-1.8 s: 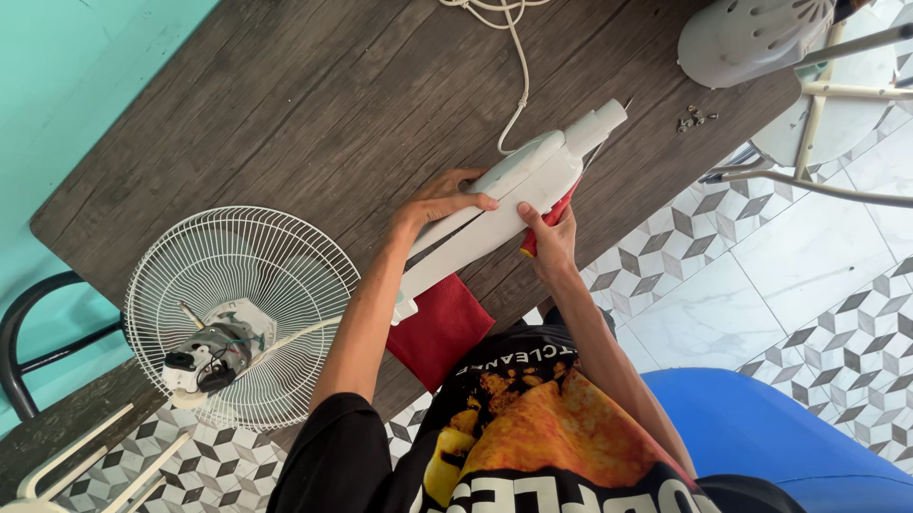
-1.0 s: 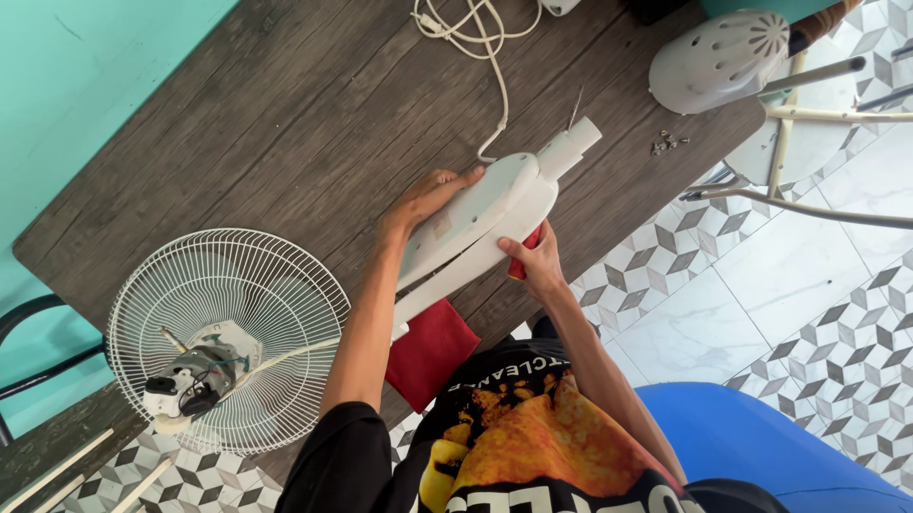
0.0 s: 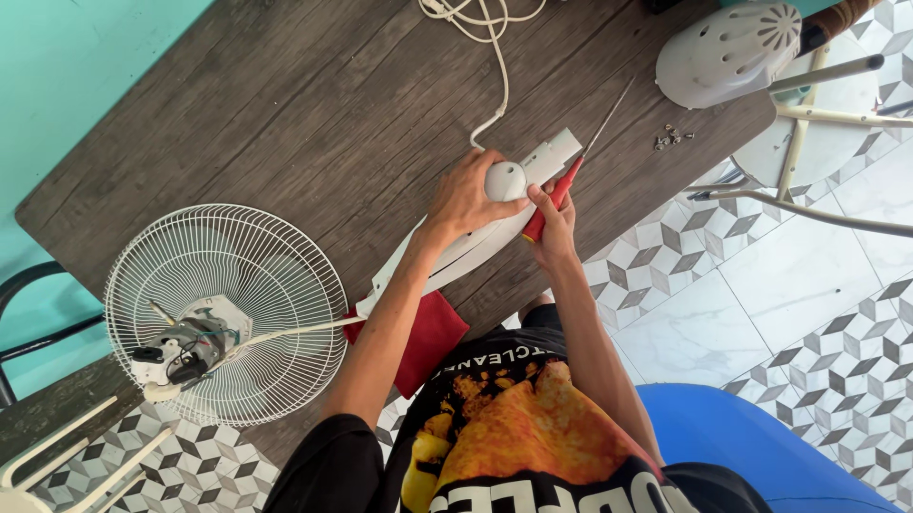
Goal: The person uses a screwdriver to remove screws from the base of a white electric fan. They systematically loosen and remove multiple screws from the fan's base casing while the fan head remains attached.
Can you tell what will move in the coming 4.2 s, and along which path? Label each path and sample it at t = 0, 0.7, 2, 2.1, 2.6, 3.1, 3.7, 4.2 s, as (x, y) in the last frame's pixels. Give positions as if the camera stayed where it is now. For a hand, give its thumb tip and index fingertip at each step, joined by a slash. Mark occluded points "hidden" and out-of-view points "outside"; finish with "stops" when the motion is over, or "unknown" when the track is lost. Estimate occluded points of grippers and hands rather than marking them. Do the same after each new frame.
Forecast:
white fan stand casing: (474, 228) (465, 236) (446, 242) (442, 242) (443, 244) (442, 240) (433, 245) (432, 235)
red-handled screwdriver: (569, 175) (592, 164) (600, 292) (595, 289) (596, 281) (592, 268) (586, 259) (580, 239)
left hand: (524, 205)/(503, 167) (533, 215)/(514, 171) (507, 229)/(496, 182) (506, 231)/(495, 185) (510, 234)/(501, 185) (506, 230)/(499, 183) (500, 227)/(498, 180) (500, 224)/(492, 177)
right hand: (535, 186)/(545, 186) (558, 174)/(560, 179) (629, 323)/(613, 319) (628, 320)/(615, 316) (626, 304)/(611, 306) (619, 278)/(592, 288) (603, 276)/(611, 268) (597, 263)/(610, 234)

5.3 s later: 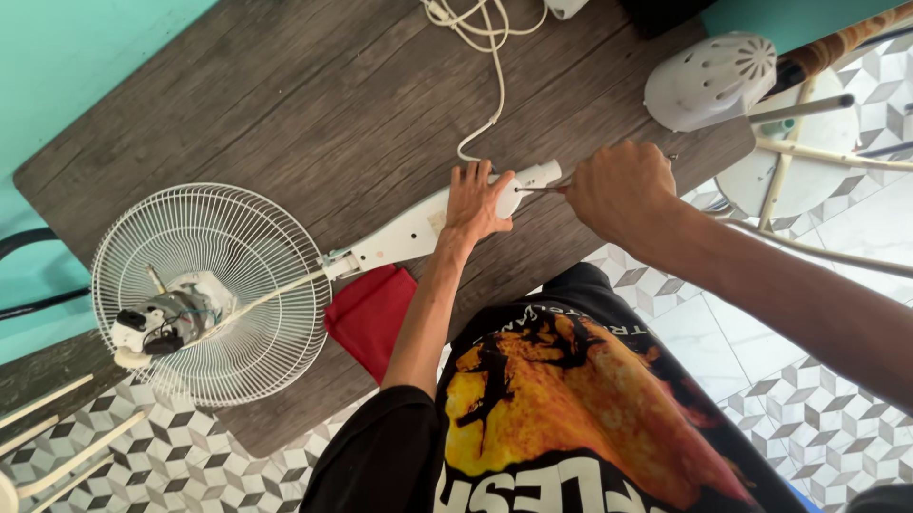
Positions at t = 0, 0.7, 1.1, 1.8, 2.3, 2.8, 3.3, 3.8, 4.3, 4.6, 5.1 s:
red-handled screwdriver: (564, 188) (565, 175) (570, 179) (567, 165) (579, 171) (575, 176) (577, 191) (585, 216) (589, 225) (588, 221) (591, 236)
left hand: (506, 225)/(509, 174) (520, 207)/(515, 173) (522, 203)/(514, 180) (519, 192)/(514, 183) (518, 213)/(508, 171) (505, 219)/(503, 172) stops
right hand: (574, 192)/(610, 197) (549, 185)/(575, 155) (581, 183)/(626, 182) (579, 176)/(579, 145) (585, 188)/(598, 147) (573, 198)/(589, 161) (602, 211)/(604, 188) (612, 233)/(628, 194) (619, 240)/(642, 246) (612, 259)/(624, 216) (620, 270)/(637, 244)

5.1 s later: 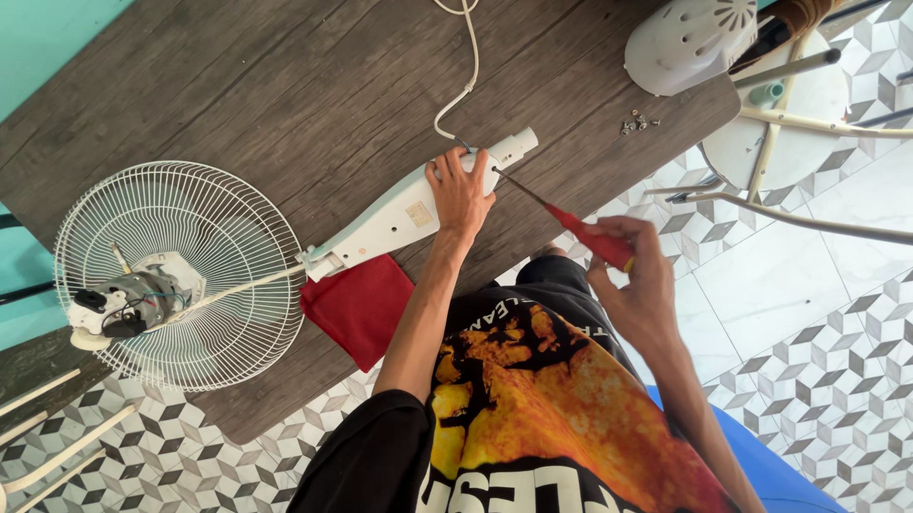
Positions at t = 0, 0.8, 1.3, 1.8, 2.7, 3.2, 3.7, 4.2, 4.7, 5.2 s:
red-handled screwdriver: (564, 218) (575, 266) (573, 261) (563, 261) (565, 272) (558, 271) (551, 271) (543, 275) stops
left hand: (492, 196)/(483, 155) (482, 202)/(496, 165) (486, 207)/(497, 164) (481, 203)/(495, 165) (487, 210)/(498, 168) (480, 203)/(497, 165) (480, 204)/(492, 162) (486, 194)/(493, 169) (485, 192)/(492, 165) (482, 188)/(491, 161)
right hand: (593, 253)/(610, 225) (611, 287)/(582, 304) (587, 297)/(601, 286) (576, 297)/(592, 290) (584, 292)/(574, 300) (578, 287)/(561, 294) (571, 288)/(548, 297) (559, 291)/(554, 300) (563, 289)/(552, 291) (564, 291)/(543, 290)

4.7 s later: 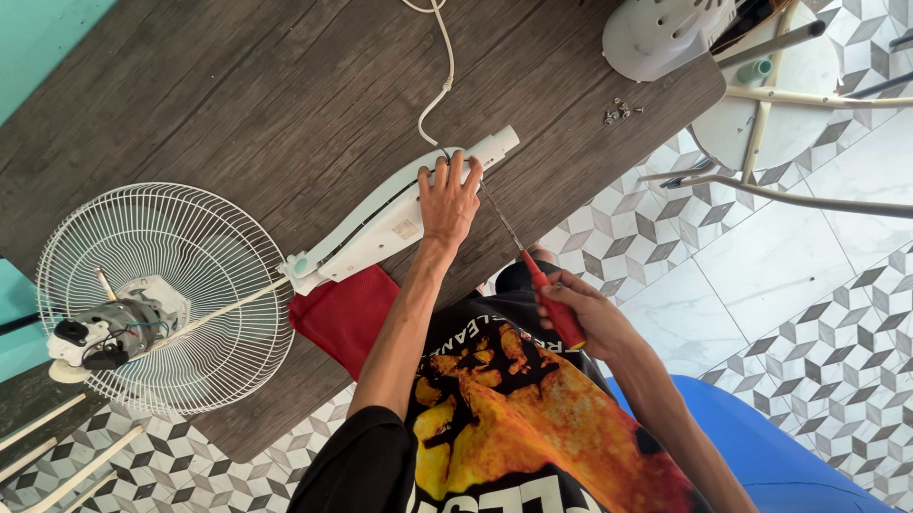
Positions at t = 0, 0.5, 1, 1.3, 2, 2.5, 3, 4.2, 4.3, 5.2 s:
red-handled screwdriver: (532, 266) (529, 265) (531, 263) (530, 258) (526, 263) (528, 259) (527, 260) (530, 250) (529, 253) (533, 246)
left hand: (468, 190)/(472, 162) (464, 186)/(471, 158) (466, 184)/(471, 156) (466, 188)/(470, 155) (465, 183)/(470, 154) (463, 180)/(467, 152) (464, 180)/(466, 151) (446, 195)/(447, 149) (448, 191)/(448, 150) (451, 198)/(452, 151)
right hand: (549, 283)/(539, 285) (551, 284)/(530, 285) (552, 280)/(529, 286) (531, 289)/(544, 283) (548, 279)/(527, 284) (548, 273)/(535, 267) (536, 278)/(542, 286) (543, 269)/(538, 265) (547, 268)/(529, 270) (545, 261)/(544, 265)

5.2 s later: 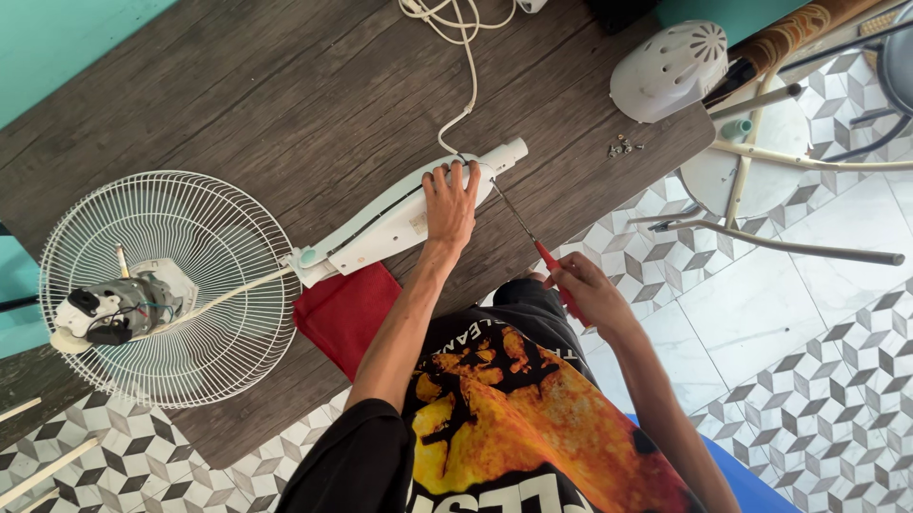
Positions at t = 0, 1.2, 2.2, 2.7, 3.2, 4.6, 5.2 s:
white fan stand casing: (409, 215) (427, 205) (433, 205) (433, 209) (427, 199) (414, 197) (412, 206)
red-handled screwdriver: (545, 255) (566, 154) (563, 145) (554, 166) (507, 174) (516, 283) (500, 306)
left hand: (464, 211)/(471, 165) (484, 217)/(476, 156) (468, 227)/(430, 166) (464, 215)/(429, 166) (437, 183)/(434, 160) (441, 218)/(415, 155) (442, 221)/(415, 162)
right hand: (556, 270)/(553, 275) (529, 148)/(538, 161) (528, 135)/(536, 142) (517, 175)/(529, 185) (463, 183)/(479, 174) (528, 317)/(522, 310) (516, 341)/(511, 317)

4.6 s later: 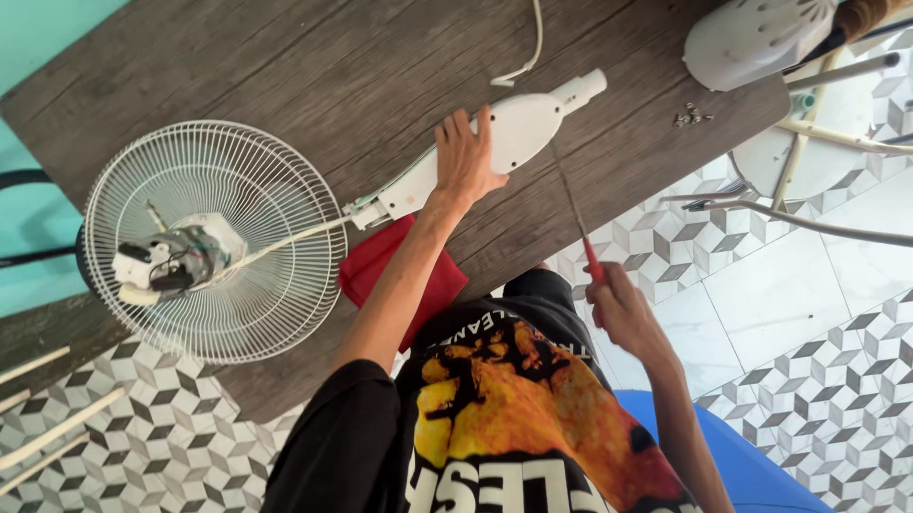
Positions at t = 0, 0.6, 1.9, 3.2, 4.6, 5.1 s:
red-handled screwdriver: (588, 248) (573, 271) (553, 249) (548, 244) stops
left hand: (504, 177)/(483, 106) (503, 180)/(481, 114) (488, 148)/(481, 117) (493, 140)/(484, 113) stops
right hand: (601, 284)/(592, 276) (591, 308)/(582, 282) (566, 248)/(543, 253) (572, 264)/(545, 266) (582, 260)/(550, 272) (561, 267)/(571, 272)

